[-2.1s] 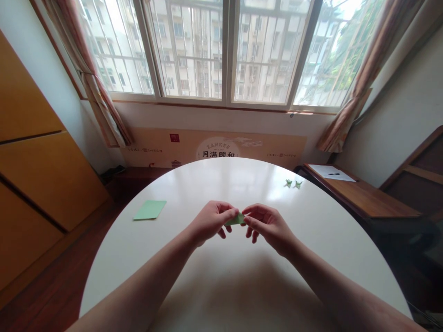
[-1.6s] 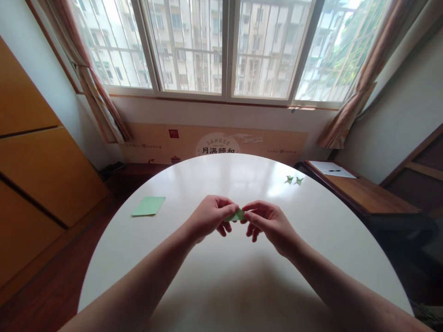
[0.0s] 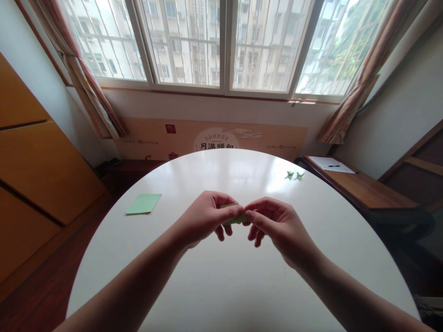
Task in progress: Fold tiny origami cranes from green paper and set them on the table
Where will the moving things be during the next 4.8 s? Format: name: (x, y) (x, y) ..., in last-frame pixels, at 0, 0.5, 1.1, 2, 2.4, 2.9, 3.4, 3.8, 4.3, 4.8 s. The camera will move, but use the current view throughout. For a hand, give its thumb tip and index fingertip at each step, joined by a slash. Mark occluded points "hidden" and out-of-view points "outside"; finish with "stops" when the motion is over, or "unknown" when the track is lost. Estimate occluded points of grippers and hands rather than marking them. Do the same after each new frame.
partly folded green paper: (238, 218) (239, 217) (238, 217) (237, 213) (242, 198) (243, 213) (244, 225) (261, 241) (263, 249) (262, 258)
left hand: (247, 211)/(244, 220) (245, 211)/(241, 220) (244, 212)/(241, 220) (245, 210)/(241, 215) (246, 208)/(247, 213) (241, 213)/(241, 221) (231, 218)/(238, 221) (252, 240)/(259, 240) (258, 242)/(259, 245) (244, 238)/(244, 248)
right hand: (246, 213)/(244, 214) (249, 209)/(245, 214) (247, 216)/(245, 216) (244, 214)/(245, 221) (251, 204)/(252, 213) (245, 212)/(247, 219) (252, 231)/(253, 235) (266, 241)/(273, 251) (274, 251)/(269, 253) (268, 254)/(267, 258)

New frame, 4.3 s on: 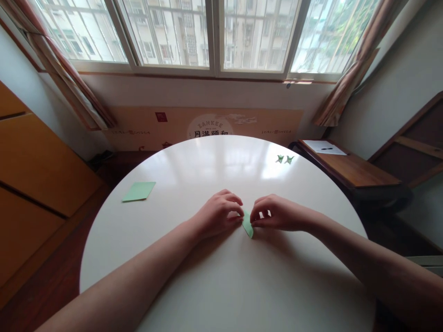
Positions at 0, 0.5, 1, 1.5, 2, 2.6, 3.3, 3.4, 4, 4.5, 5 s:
left hand: (243, 219)/(245, 221) (230, 216)/(230, 224) (235, 246)/(242, 244) (238, 246)/(247, 240) (239, 243)/(248, 236) (236, 240)/(247, 239) (235, 244)/(246, 241) (235, 244)/(246, 242) (236, 245)/(246, 243) (241, 242)/(250, 237) (240, 244)/(249, 238)

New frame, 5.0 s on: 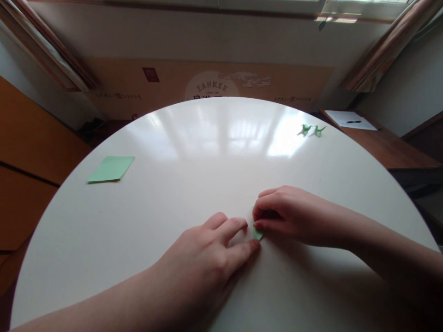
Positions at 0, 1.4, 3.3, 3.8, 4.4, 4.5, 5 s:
partly folded green paper: (258, 233) (258, 223) stops
left hand: (243, 261)/(257, 249) (245, 259)/(257, 255) (243, 271)/(264, 244) (245, 271)/(260, 257) (233, 263)/(239, 273) (229, 245)/(233, 256) (235, 245)/(255, 245)
right hand: (260, 224)/(261, 231) (274, 234)/(268, 239) unknown

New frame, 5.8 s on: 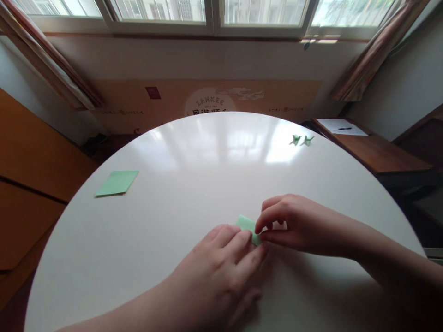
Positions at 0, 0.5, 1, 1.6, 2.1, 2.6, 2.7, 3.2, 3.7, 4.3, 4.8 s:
partly folded green paper: (248, 229) (246, 238) (243, 240) (238, 242) (239, 242) (236, 243) (237, 242) (243, 242) (248, 243) (248, 244) (243, 239)
left hand: (261, 290)/(268, 253) (242, 268)/(242, 275) (235, 258)/(251, 250) (229, 266)/(251, 257) (230, 265)/(253, 254) (231, 268)/(256, 256) (230, 267)/(255, 255) (237, 267)/(257, 251) (236, 267)/(254, 255) (238, 267)/(255, 260) (232, 238)/(238, 229)
right hand: (267, 235)/(261, 241) (266, 243)/(265, 251) (264, 239)/(272, 254) (259, 237)/(263, 251) (264, 240)/(269, 256) (255, 237)/(256, 248) (255, 234)/(251, 244) (260, 240)/(259, 249) (269, 243)/(281, 260) (269, 244)/(261, 251) (265, 248)/(262, 252)

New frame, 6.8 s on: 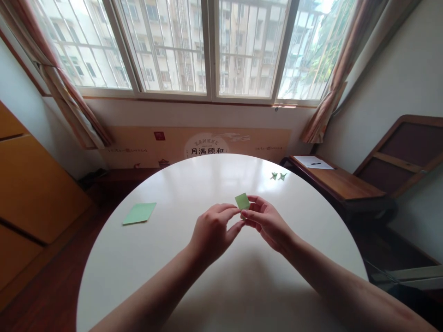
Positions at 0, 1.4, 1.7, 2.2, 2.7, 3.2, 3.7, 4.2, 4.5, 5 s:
partly folded green paper: (242, 202) (234, 221) (231, 223) (228, 227) stops
left hand: (242, 221)/(242, 212) (235, 215)/(235, 224) stops
right hand: (242, 212)/(243, 200) (238, 220)/(241, 217) (238, 226)/(237, 223) (236, 234)/(232, 232) (235, 226)/(236, 221) (234, 228)/(235, 223) stops

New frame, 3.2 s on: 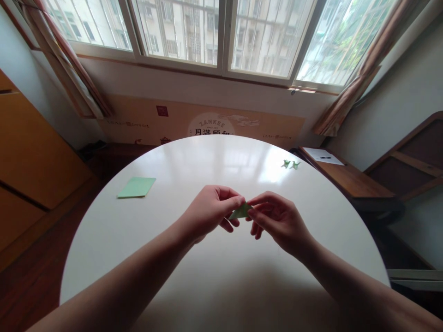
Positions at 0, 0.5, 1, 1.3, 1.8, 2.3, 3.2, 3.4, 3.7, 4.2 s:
left hand: (247, 201)/(246, 209) (246, 201)/(247, 209) (247, 202)/(247, 209) (246, 202)/(247, 209) (248, 201)/(248, 211) (245, 203)/(245, 210) (245, 204)/(243, 213) (243, 202)/(241, 212) (246, 208)/(244, 217) (244, 211)/(244, 217)
right hand: (250, 214)/(249, 208) (249, 212)/(250, 209) (248, 214)/(250, 209) (250, 214)/(251, 210) (250, 214)/(252, 211) (250, 209)/(249, 208) (247, 209)/(250, 216) (247, 209)/(252, 216) (246, 213)/(251, 218) (246, 215)/(251, 220)

